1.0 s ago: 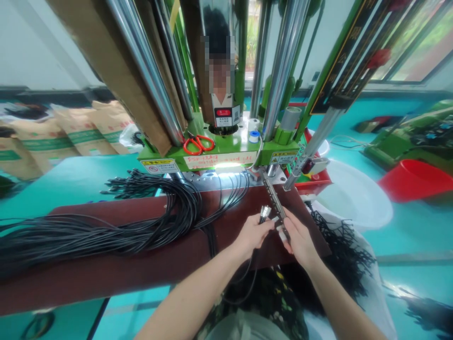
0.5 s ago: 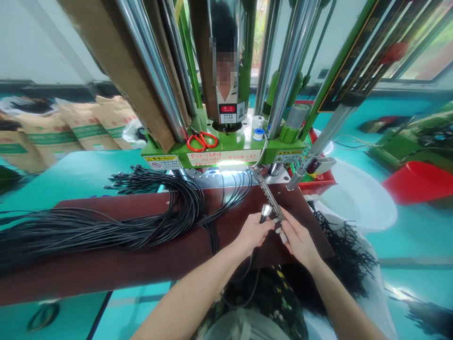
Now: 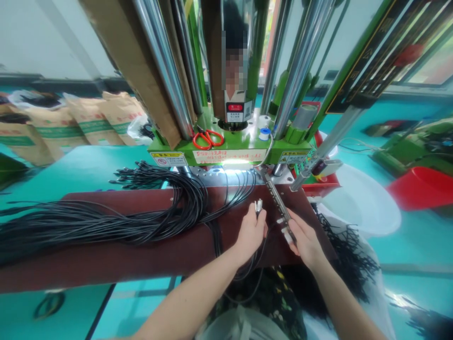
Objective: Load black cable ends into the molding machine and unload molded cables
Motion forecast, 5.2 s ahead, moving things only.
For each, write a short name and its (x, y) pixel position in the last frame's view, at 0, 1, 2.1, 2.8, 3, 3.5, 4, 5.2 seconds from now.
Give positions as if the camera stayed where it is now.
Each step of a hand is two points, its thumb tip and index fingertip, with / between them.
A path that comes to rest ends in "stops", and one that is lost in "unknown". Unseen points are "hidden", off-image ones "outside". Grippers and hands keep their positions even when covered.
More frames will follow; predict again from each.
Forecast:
metal fixture bar: (277, 203) (275, 205) (273, 213) (270, 214) (271, 214) (268, 217) (267, 218) (283, 216)
small bunch of black cables with metal plugs: (257, 233) (258, 238) (256, 240) (255, 241) (253, 242) (253, 243) (254, 245) (271, 246)
left hand: (265, 210)/(265, 214) (272, 220)/(270, 230) (264, 212)/(264, 222) (258, 209)/(256, 218) (248, 206)/(248, 216) (258, 210)/(255, 223) (249, 211)/(249, 227) (234, 216)/(237, 221)
right hand: (288, 218)/(284, 209) (288, 220)/(280, 210) (283, 222)/(278, 211) (281, 224)/(275, 213) (282, 223)/(276, 213) (280, 226)/(273, 215) (280, 229)/(272, 217) (301, 238)/(295, 228)

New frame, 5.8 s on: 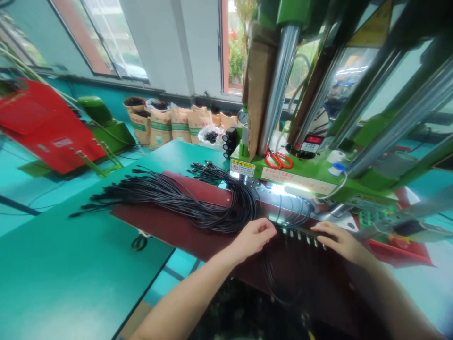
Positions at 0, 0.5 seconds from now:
small bunch of black cables with metal plugs: (287, 260) (297, 256)
left hand: (276, 230)/(275, 235) (291, 193)/(293, 194)
right hand: (317, 236)/(312, 230) (326, 224)/(321, 220)

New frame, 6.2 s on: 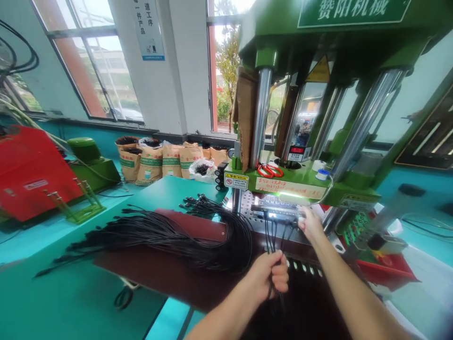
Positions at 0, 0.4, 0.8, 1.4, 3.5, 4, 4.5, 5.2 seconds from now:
metal fixture bar: (303, 264) (303, 264) (303, 264) (297, 258) (285, 205) (280, 207) (283, 204) hidden
metal fixture bar: (278, 212) (283, 217) (297, 237) (290, 238) hidden hidden hidden hidden
small bunch of black cables with metal plugs: hidden hidden (285, 288) (281, 292) (282, 234) stops
small bunch of black cables with molded ends: (275, 247) (257, 271) (234, 241) (213, 215) hidden hidden hidden hidden
left hand: (283, 250)/(283, 259) (261, 262)/(263, 275) unknown
right hand: (302, 206)/(301, 210) (308, 213)/(307, 217) (321, 236)/(320, 237) (329, 263)/(313, 256) unknown

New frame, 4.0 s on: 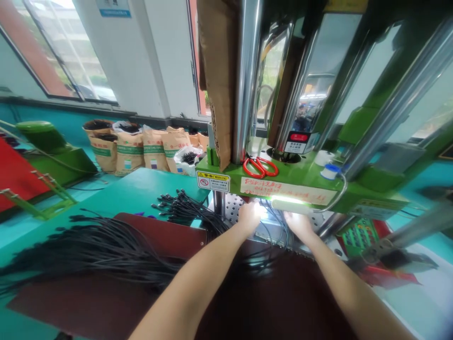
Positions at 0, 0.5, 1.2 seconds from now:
right hand: (286, 209)/(283, 211) (282, 208)/(278, 205) (278, 207)/(272, 206)

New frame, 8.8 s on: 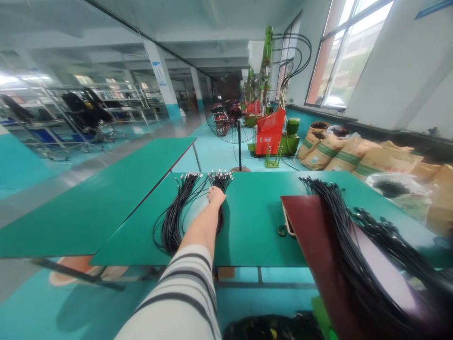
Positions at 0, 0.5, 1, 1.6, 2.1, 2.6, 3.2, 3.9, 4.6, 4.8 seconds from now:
thick bundle of black cables with metal plugs: (218, 200) (245, 214) (324, 252) (407, 333) (406, 317) (393, 316) (386, 299) outside outside outside

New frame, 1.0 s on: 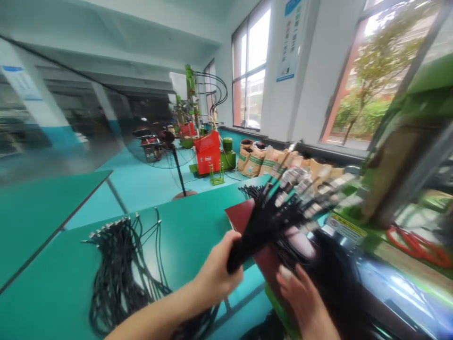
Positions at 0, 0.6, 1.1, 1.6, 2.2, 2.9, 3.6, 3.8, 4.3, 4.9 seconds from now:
thick bundle of black cables with metal plugs: (251, 241) (295, 266) (295, 257) (290, 260) (286, 252) (317, 276) (317, 274) (317, 271) (317, 273) (321, 279)
left hand: (239, 266)/(246, 245) (298, 274)/(307, 277) (305, 264)/(310, 263) (308, 275)/(303, 276) (304, 267)/(300, 268) (304, 277)/(313, 259) (349, 245)/(331, 231) (332, 231)/(328, 231) (322, 228)/(315, 220) (328, 228)/(321, 232)
right hand: (291, 318)/(299, 269) (298, 258)/(292, 245) (313, 254)/(315, 273) (339, 250)/(341, 274) (342, 263)/(347, 274) (310, 261)/(306, 244) (304, 260)/(307, 242) (304, 261)/(307, 243) (312, 253)/(315, 241) (316, 257)/(318, 252)

